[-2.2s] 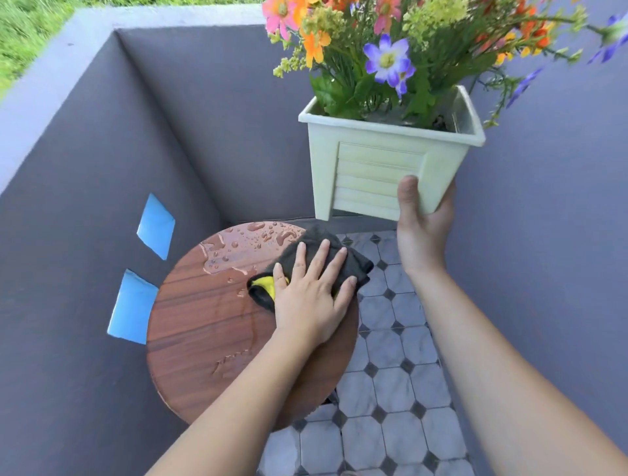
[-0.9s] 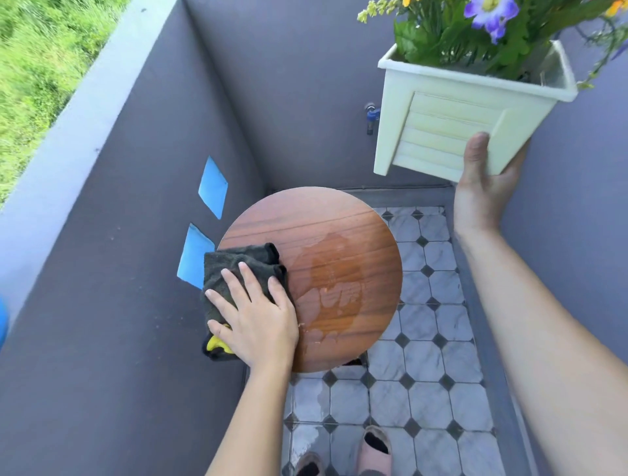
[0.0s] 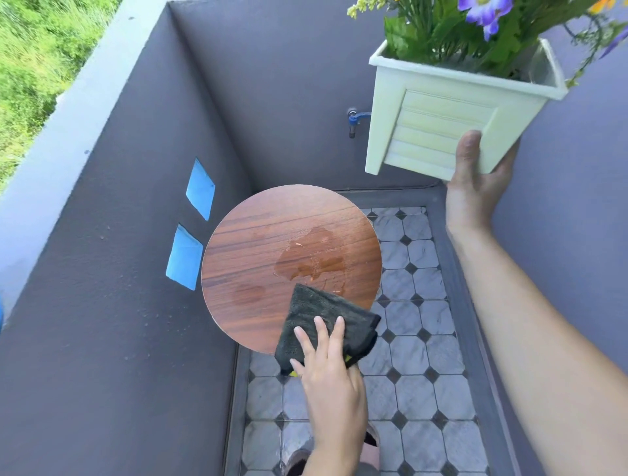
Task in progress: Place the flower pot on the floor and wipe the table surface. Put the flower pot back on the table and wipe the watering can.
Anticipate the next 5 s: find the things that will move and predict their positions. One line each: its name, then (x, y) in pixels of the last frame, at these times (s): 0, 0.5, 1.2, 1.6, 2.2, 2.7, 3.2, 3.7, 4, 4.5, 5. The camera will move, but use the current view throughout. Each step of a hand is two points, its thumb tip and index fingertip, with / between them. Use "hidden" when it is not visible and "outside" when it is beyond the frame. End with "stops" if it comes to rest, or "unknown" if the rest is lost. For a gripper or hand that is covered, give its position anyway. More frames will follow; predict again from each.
white pot with colorful flowers: (455, 103) (459, 92) (452, 92) (458, 99) (440, 107) (450, 113) (454, 123) (452, 114) (450, 124) (370, 138) (196, 249)
dark gray and yellow cloth: (324, 332) (347, 292) (329, 305) (221, 294) (338, 310) (215, 290) (302, 231) (329, 316) (322, 384) (156, 313) (133, 333)
left hand: (338, 371)/(341, 316) (328, 284)/(331, 271) (348, 335)/(355, 312) (243, 283)/(237, 266) (375, 318)/(373, 307) (231, 271)/(222, 256) (340, 216)/(335, 201) (371, 340)/(374, 330) (368, 418)/(361, 409) (174, 257)/(184, 243) (162, 273)/(170, 244)
right hand: (465, 126)/(493, 121) (468, 119)/(495, 114) (462, 121)/(489, 115) (471, 124)/(496, 114) (453, 131)/(473, 123) (465, 135)/(487, 124) (471, 148)/(498, 130) (471, 139)/(497, 124) (467, 147)/(487, 134) (386, 170)/(402, 156) (266, 253)/(284, 231)

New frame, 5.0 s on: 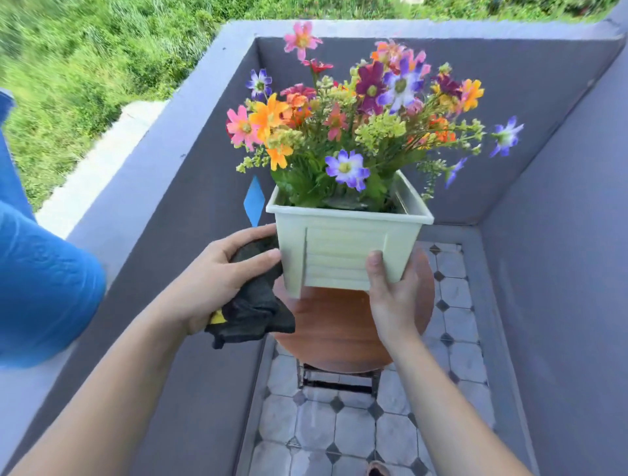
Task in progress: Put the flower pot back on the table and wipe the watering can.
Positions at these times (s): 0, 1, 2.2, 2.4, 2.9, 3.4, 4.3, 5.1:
white pot with colorful flowers: (348, 224) (346, 261) stops
dark gray and yellow cloth: (250, 299) (268, 345) (114, 475) outside hidden hidden outside outside
blue watering can: (39, 280) (39, 280) (39, 280) (39, 280) (39, 280) (39, 280) (45, 267) (40, 180)
left hand: (281, 251)/(289, 226) (281, 299)/(284, 275) (105, 428)/(121, 433) outside unknown
right hand: (370, 246)/(376, 232) (370, 283)/(381, 281) (140, 430)/(163, 430) outside/(44, 316) unknown

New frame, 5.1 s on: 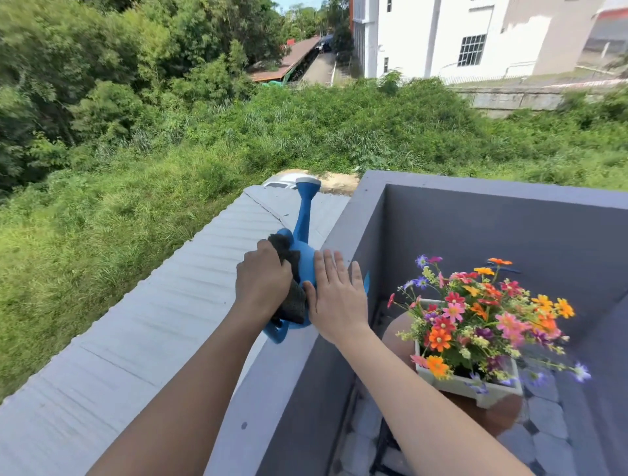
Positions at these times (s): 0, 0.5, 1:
dark gray and yellow cloth: (286, 285) (618, 249) outside
blue watering can: (300, 277) outside outside
left hand: (285, 250)/(270, 247) outside/(587, 198) outside
right hand: (313, 274)/(324, 255) outside outside

